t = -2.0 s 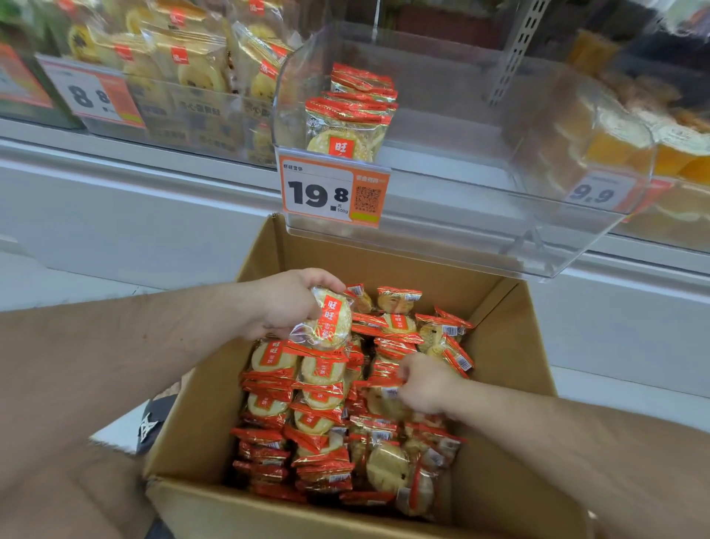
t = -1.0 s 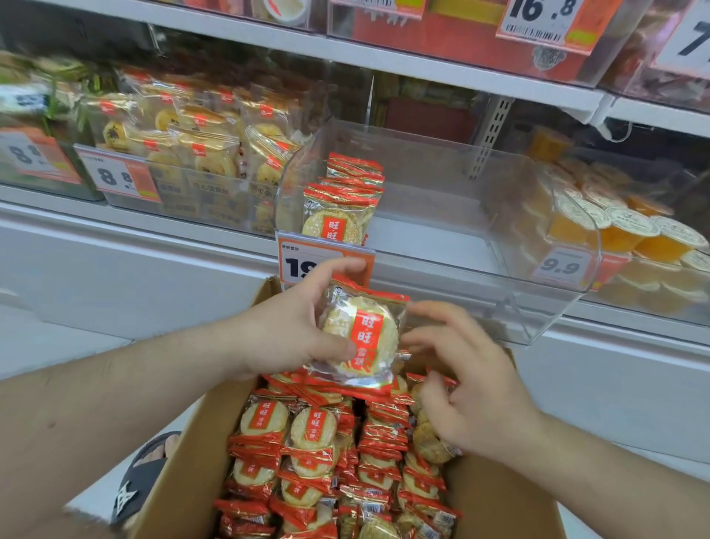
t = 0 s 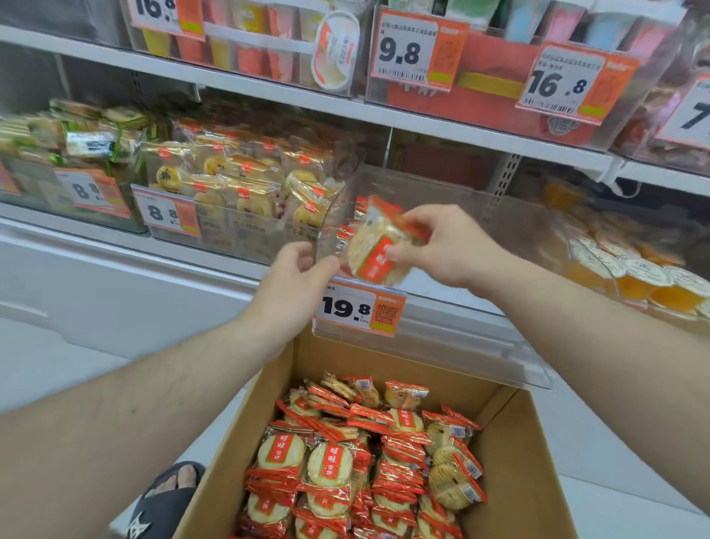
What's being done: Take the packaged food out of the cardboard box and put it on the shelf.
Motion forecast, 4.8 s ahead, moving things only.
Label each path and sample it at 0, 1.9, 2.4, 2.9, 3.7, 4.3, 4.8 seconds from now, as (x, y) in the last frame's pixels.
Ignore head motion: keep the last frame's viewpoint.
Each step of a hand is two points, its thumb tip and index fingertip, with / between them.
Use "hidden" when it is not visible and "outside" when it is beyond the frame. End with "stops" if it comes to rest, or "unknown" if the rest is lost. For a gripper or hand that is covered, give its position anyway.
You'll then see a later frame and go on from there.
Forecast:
red-edged rice cracker packets: (377, 249) (365, 267) (365, 267) (365, 267) (365, 267) (365, 267) hidden
red-edged rice cracker packets: hidden hidden (365, 456) (357, 437) (407, 387) (414, 376) (389, 255)
right hand: (382, 248)/(393, 234) (444, 472)/(449, 457) (359, 460)/(372, 456) (460, 472)/(460, 477) (425, 451)/(409, 397) (415, 379)/(418, 337) (394, 259)/(395, 220)

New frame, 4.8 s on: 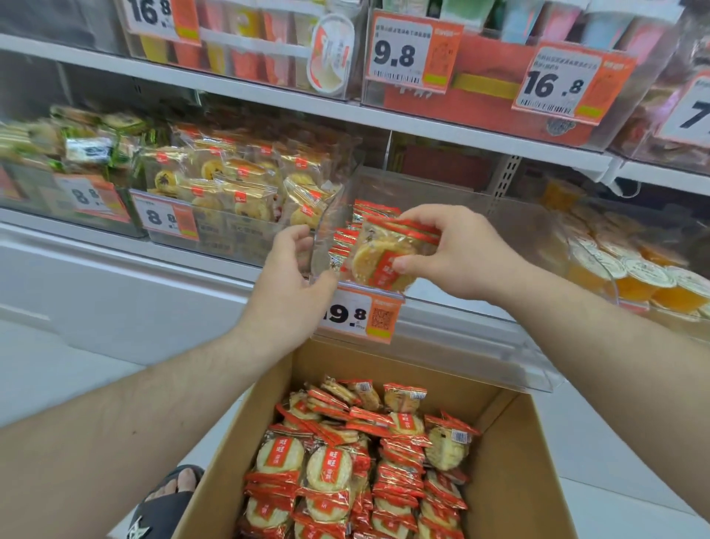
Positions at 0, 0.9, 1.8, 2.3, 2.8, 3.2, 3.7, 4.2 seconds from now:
red-edged rice cracker packets: (385, 258) (357, 277) (354, 277) (355, 270) (358, 268) (366, 275) stops
left hand: (334, 264)/(309, 219) (345, 287)/(323, 228) (351, 295)/(339, 237) (359, 289)/(332, 221) (359, 288)/(330, 220) (328, 229)/(342, 232) (323, 233)/(340, 219) (371, 270)/(368, 235)
right hand: (390, 262)/(391, 223) (377, 281)/(364, 265) (373, 289)/(364, 264) (364, 301)/(361, 299) (363, 270)/(372, 286) (406, 202)/(396, 261) (402, 181)/(376, 222) (417, 200)/(414, 217)

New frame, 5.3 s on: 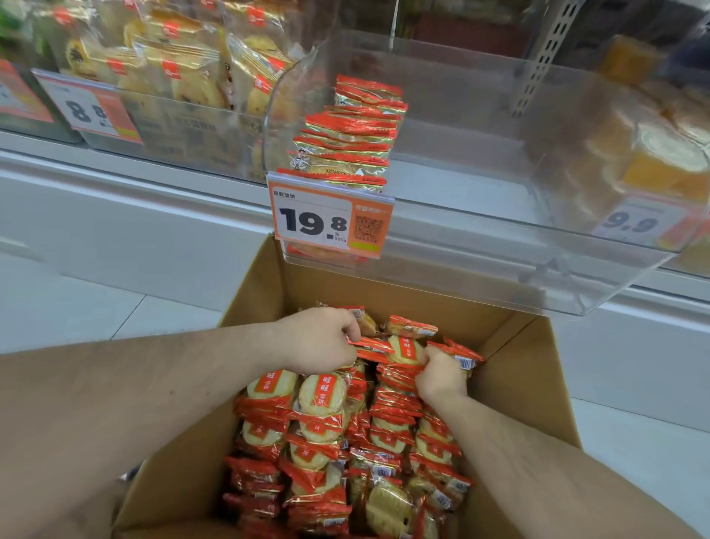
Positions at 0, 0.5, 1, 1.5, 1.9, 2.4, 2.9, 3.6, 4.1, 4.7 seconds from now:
red-edged rice cracker packets: hidden hidden (339, 362) (332, 356) (379, 349) (416, 304) (480, 102) (428, 131) (423, 132) (422, 132)
left hand: (349, 347)/(361, 340) (358, 354)/(357, 343) (340, 365)/(356, 323) (328, 365)/(346, 316) (387, 312)/(388, 320) (446, 326)/(432, 182) (337, 112)/(319, 76) (337, 136)/(323, 95) (342, 143)/(324, 96) (413, 204)/(426, 142)
right hand: (427, 371)/(418, 363) (416, 365)/(418, 359) (389, 357)/(391, 352) (420, 357)/(427, 360) (401, 399)/(422, 405) (424, 324)/(422, 301) (472, 117)/(494, 119) (420, 135)/(445, 140) (427, 136)/(428, 140) (491, 117)/(486, 138)

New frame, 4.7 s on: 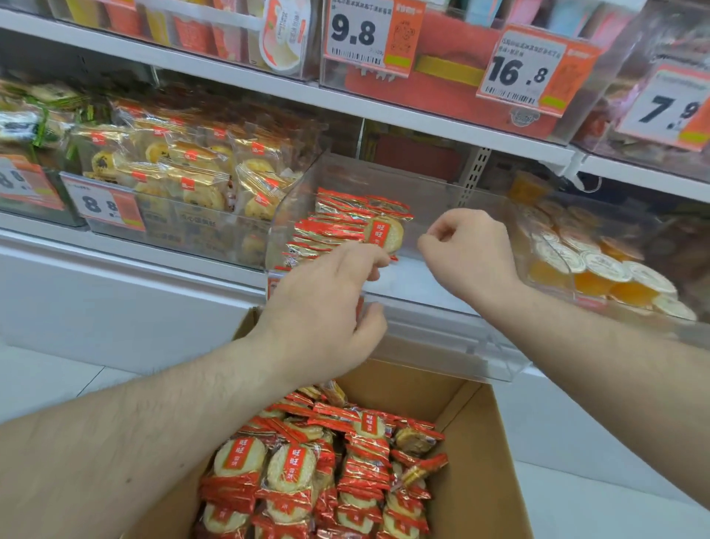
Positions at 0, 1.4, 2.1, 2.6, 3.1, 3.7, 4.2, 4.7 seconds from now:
red-edged rice cracker packets: hidden (309, 423) (305, 434) (362, 399) (442, 231) (387, 238) stops
left hand: (377, 302)/(384, 260) (299, 421)/(314, 385) (316, 383)/(320, 393) (368, 412)/(365, 357) (333, 273)/(313, 214) (320, 259)/(283, 199) (319, 257)/(284, 200) (329, 268)/(299, 207)
right hand: (430, 237)/(428, 250) (381, 422)/(382, 425) (398, 472)/(396, 476) (377, 451)/(392, 417) (437, 240)/(456, 239) (382, 240)/(397, 240) (388, 249)/(395, 248) (390, 254)/(401, 257)

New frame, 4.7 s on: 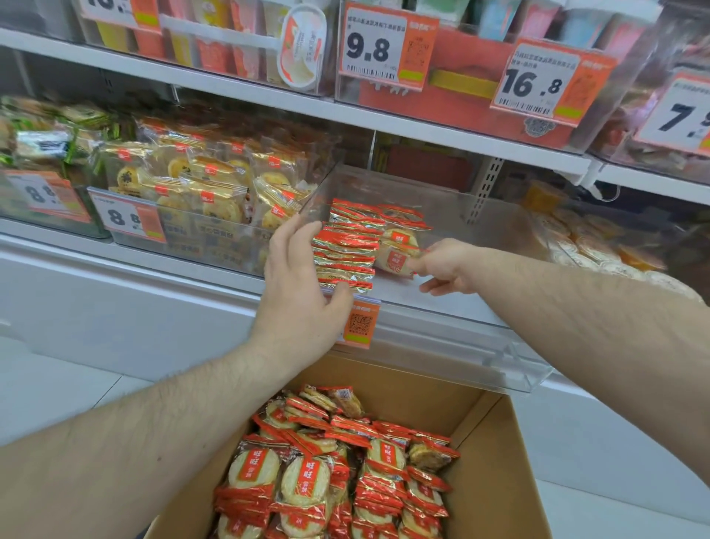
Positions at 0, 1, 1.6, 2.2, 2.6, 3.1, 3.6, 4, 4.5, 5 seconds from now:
red-edged rice cracker packets: hidden hidden hidden (335, 493) (326, 439) (316, 445) (370, 438) (383, 432) (448, 328) (408, 260)
left hand: (345, 278)/(316, 219) (366, 291)/(357, 236) (333, 444)/(341, 422) (312, 445)/(318, 417) (325, 440)/(350, 403) (332, 412)/(343, 403) (364, 383)/(376, 404) (396, 436)/(416, 354) (409, 333)/(392, 247) (345, 276)/(287, 221)
right hand: (403, 264)/(414, 267) (410, 243)/(426, 264) (376, 440)/(379, 454) (333, 491)/(347, 493) (358, 421)/(350, 439) (390, 464)/(401, 475) (397, 455)/(399, 455) (386, 432)/(400, 408) (457, 335)/(455, 336) (411, 263)/(419, 255)

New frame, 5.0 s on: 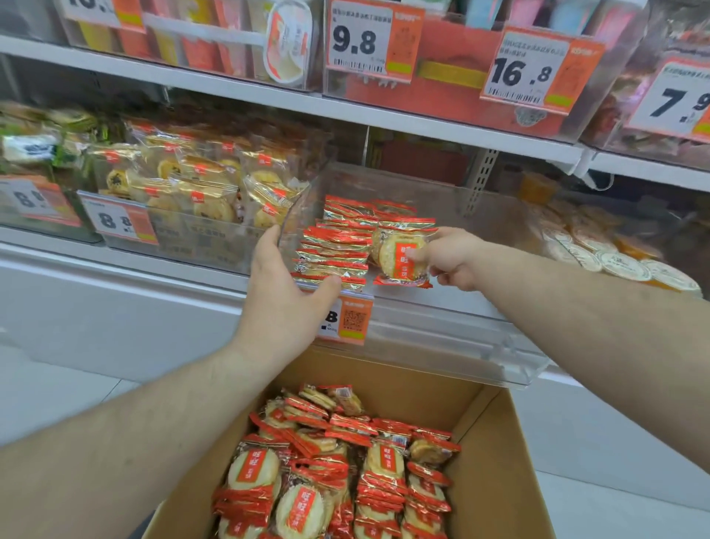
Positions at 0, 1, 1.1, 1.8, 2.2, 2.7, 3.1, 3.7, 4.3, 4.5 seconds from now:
red-edged rice cracker packets: (402, 256) (390, 263) stops
red-edged rice cracker packets: hidden hidden hidden hidden hidden hidden hidden (326, 452) (323, 451) (342, 457)
left hand: (337, 272)/(278, 218) (338, 271)/(281, 216) (338, 269)/(279, 217) (376, 415)/(383, 393) (347, 441)/(356, 416) unknown
right hand: (406, 258)/(413, 250) (393, 264)/(400, 261) (394, 262)/(406, 259) (390, 387)/(394, 394) (401, 478)/(399, 457) (411, 487)/(400, 478) (402, 494)/(393, 480) (411, 438)/(411, 431) (407, 451)/(411, 450) (393, 478)/(399, 472)

